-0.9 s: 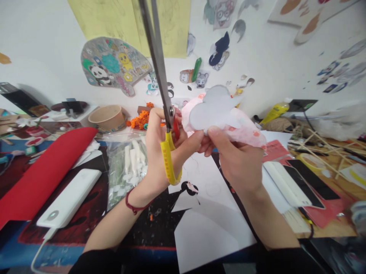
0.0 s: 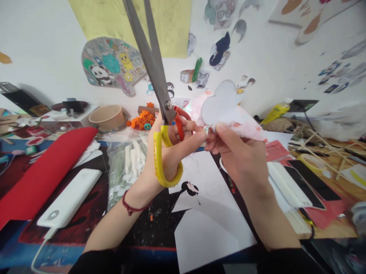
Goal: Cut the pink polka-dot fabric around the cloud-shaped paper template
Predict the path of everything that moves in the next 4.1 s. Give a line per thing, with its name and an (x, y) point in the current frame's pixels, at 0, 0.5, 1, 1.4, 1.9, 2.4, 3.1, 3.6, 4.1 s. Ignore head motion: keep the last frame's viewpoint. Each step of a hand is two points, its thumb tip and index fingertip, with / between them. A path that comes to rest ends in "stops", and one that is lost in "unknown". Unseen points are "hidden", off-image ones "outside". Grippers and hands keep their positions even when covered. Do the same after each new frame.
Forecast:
scissors with yellow and red handles: (167, 109) (170, 116) (176, 112) (170, 105) (182, 116) (184, 121) (191, 118) (175, 109) (180, 116)
pink polka-dot fabric with cloud-shaped paper template: (224, 112) (222, 116) (212, 124) (204, 132) (215, 132) (222, 130) (216, 131) (206, 136) (202, 134)
left hand: (212, 132)/(187, 125) (211, 131)/(176, 127) (202, 132)/(174, 120) (198, 126)/(171, 114) (207, 140)/(183, 119) (210, 141)/(185, 122) (211, 139)/(183, 124) (204, 129)/(176, 117) (205, 134)/(179, 120)
right hand: (214, 124)/(211, 137) (209, 129)/(206, 144) (229, 119)/(220, 114) (200, 140)/(202, 134) (210, 125)/(223, 137) (207, 129)/(214, 135) (212, 125)/(233, 149) (199, 138)/(216, 149) (197, 138)/(201, 144)

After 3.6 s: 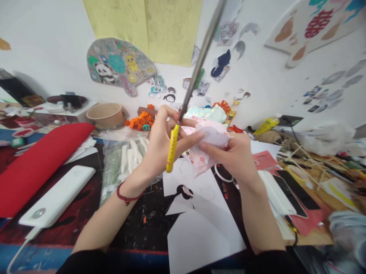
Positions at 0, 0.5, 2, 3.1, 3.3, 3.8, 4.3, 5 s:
scissors with yellow and red handles: (182, 114) (186, 121) (173, 117) (184, 120) (180, 113) (171, 112) (170, 113) (158, 107)
pink polka-dot fabric with cloud-shaped paper template: (207, 142) (204, 139) (208, 133) (233, 125) (235, 125) (210, 126) (208, 125) (199, 116)
left hand: (207, 135)/(182, 121) (207, 139)/(184, 124) (203, 129)/(174, 123) (209, 134)/(182, 125) (201, 123)/(179, 123) (201, 131)/(173, 122) (203, 129)/(173, 122) (195, 121)/(167, 113)
right hand: (200, 143)/(215, 154) (199, 142)/(201, 149) (194, 134)/(194, 143) (214, 128)/(213, 138) (215, 126)/(214, 139) (191, 150)/(194, 143) (189, 144)/(194, 147) (210, 135)/(201, 134)

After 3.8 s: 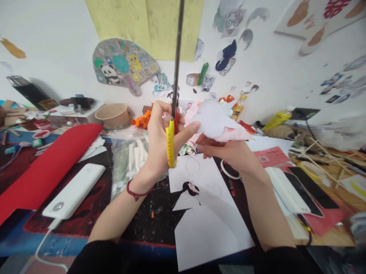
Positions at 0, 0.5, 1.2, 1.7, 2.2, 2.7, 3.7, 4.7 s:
scissors with yellow and red handles: (174, 109) (173, 110) (161, 105) (165, 110) (168, 114) (162, 114) (170, 115) (178, 111)
pink polka-dot fabric with cloud-shaped paper template: (215, 122) (213, 121) (203, 112) (210, 116) (217, 120) (214, 117) (221, 122) (222, 126)
left hand: (206, 127)/(177, 119) (208, 125)/(177, 119) (199, 117)/(171, 111) unknown
right hand: (196, 147)/(199, 139) (194, 141)/(199, 143) (215, 131)/(205, 130) (244, 114)/(206, 133) (205, 134)/(206, 132) (196, 147)/(198, 144) (218, 130)/(216, 142) (217, 136)/(222, 146)

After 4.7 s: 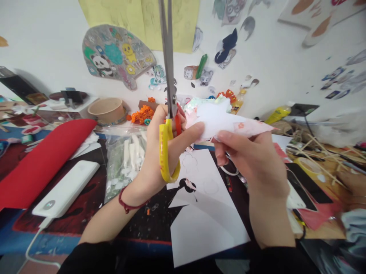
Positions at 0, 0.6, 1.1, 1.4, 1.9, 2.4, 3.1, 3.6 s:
scissors with yellow and red handles: (172, 104) (169, 111) (168, 107) (167, 105) (165, 102) (198, 134) (186, 114) (185, 110)
pink polka-dot fabric with cloud-shaped paper template: (220, 120) (220, 117) (300, 87) (232, 110) (211, 113) (195, 151) (206, 129) (208, 126)
right hand: (214, 131)/(219, 142) (212, 137)/(218, 143) (263, 108)/(253, 128) (220, 124)/(217, 139) (231, 118)/(213, 110) (203, 149)/(199, 135) (203, 134)/(203, 131) (204, 129)/(204, 126)

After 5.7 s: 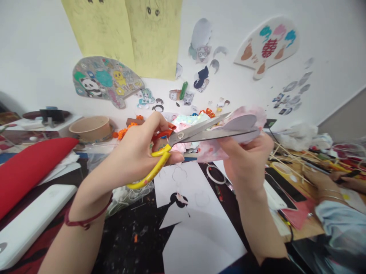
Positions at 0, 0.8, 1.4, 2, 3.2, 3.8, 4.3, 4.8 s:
pink polka-dot fabric with cloud-shaped paper template: (236, 132) (239, 132) (244, 132) (247, 132) (252, 134) (255, 135) (257, 135) (259, 135)
right hand: (214, 132)/(222, 141) (213, 133)/(221, 141) (216, 131)/(227, 143) (217, 133)/(226, 133) (219, 134)/(230, 137) (220, 135)/(234, 139) unknown

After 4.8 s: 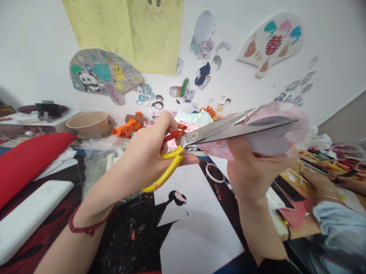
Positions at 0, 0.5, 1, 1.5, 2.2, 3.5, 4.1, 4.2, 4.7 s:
scissors with yellow and red handles: (193, 137) (193, 137) (192, 138) (192, 140) (194, 138) (196, 142) (193, 144) (193, 145) (188, 143)
pink polka-dot fabric with cloud-shaped paper template: (264, 132) (266, 132) (268, 132) (271, 134) (275, 132) (285, 138) (286, 142) (286, 141) (276, 140)
left hand: (195, 154)/(172, 138) (197, 155)/(170, 136) (189, 153)/(168, 135) (185, 153)/(169, 136) (189, 154)/(170, 138) (194, 158)/(171, 143) (189, 159)/(166, 146) (188, 161)/(166, 145) (178, 161)/(163, 137)
right hand: (228, 130)/(244, 137) (231, 130)/(251, 137) (225, 135)/(244, 140) (224, 140)/(248, 132) (228, 136)/(254, 128) (234, 133)/(264, 130) (227, 145)/(257, 138) (227, 146)/(255, 141) (224, 145)/(249, 145)

